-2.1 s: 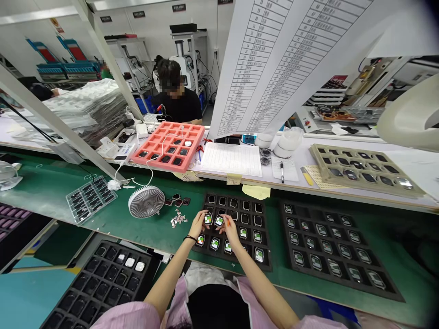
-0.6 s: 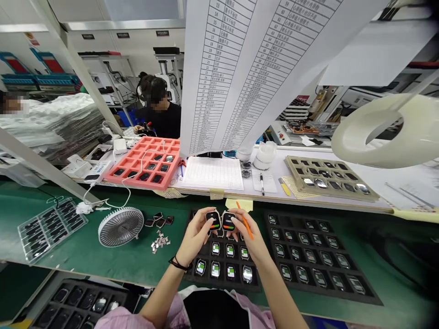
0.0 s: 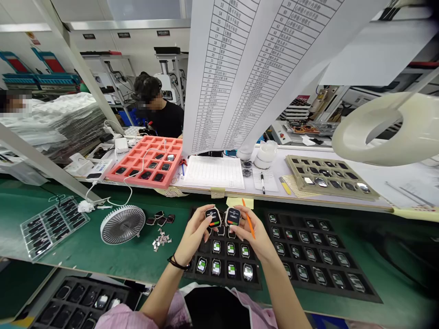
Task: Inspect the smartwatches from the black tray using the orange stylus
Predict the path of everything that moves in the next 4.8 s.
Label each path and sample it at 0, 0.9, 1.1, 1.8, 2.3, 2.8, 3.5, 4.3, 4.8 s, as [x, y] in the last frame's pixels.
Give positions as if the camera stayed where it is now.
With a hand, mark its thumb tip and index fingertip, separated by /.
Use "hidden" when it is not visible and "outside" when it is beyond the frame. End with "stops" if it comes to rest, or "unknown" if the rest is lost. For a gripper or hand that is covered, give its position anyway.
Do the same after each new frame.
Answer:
left hand: [212, 215]/[215, 206] [214, 218]/[215, 209] [210, 215]/[214, 210] [213, 218]/[215, 212] [217, 223]/[215, 213] [214, 217]/[213, 217] [216, 223]/[213, 206] stops
right hand: [232, 226]/[233, 209] [233, 218]/[231, 211] [237, 215]/[232, 213] [232, 219]/[231, 212] [229, 221]/[230, 213] [228, 218]/[230, 216] [227, 225]/[230, 211] [225, 226]/[228, 213] [228, 221]/[229, 210]

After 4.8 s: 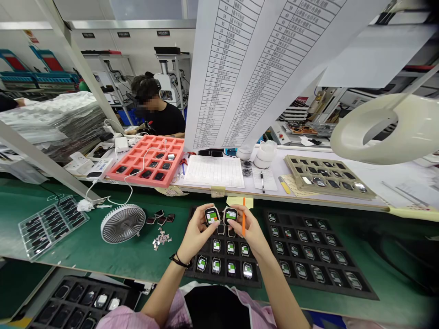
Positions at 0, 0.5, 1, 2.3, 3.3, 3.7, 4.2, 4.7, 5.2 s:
smartwatch body: [212, 216] [219, 228] [224, 236] [219, 229] [219, 229] [218, 230] [218, 224] [225, 223] [223, 222]
smartwatch body: [230, 216] [223, 228] [229, 234] [225, 226] [224, 226] [224, 227] [224, 223] [231, 221] [231, 222]
orange stylus: [244, 218] [235, 226] [244, 236] [268, 243] [266, 246] [266, 247] [268, 238] [252, 228] [255, 231]
left hand: [218, 221]/[214, 206] [220, 232]/[227, 219] [226, 240]/[232, 224] [223, 234]/[226, 215] [220, 236]/[226, 215] [221, 236]/[226, 215] [221, 232]/[225, 212] [230, 230]/[232, 209] [235, 233]/[230, 211]
right hand: [230, 219]/[230, 208] [223, 226]/[220, 214] [229, 236]/[220, 223] [268, 232]/[244, 237] [260, 232]/[236, 240] [260, 233]/[236, 241] [264, 226]/[247, 237] [232, 224]/[248, 231] [242, 220]/[249, 232]

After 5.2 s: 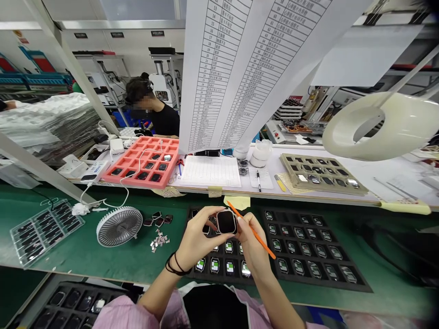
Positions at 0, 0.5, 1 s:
smartwatch body: [219, 222] [193, 223] [190, 245]
smartwatch body: [227, 221] [219, 221] [204, 244]
orange stylus: [251, 229] [233, 225] [207, 243]
left hand: [231, 233]/[226, 211] [195, 224]/[193, 220] [189, 245]/[193, 240]
right hand: [238, 219]/[245, 231] [219, 221]/[230, 229] [200, 238]/[202, 243]

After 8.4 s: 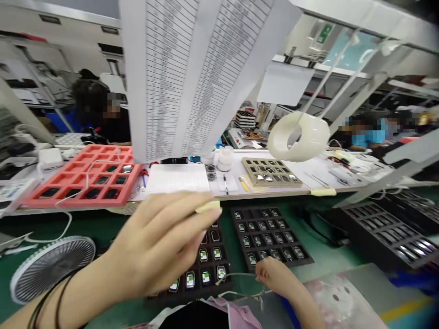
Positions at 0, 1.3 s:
thin gray cable: [240, 274] [211, 260]
right hand: [260, 278]/[257, 282] [245, 258]/[239, 257]

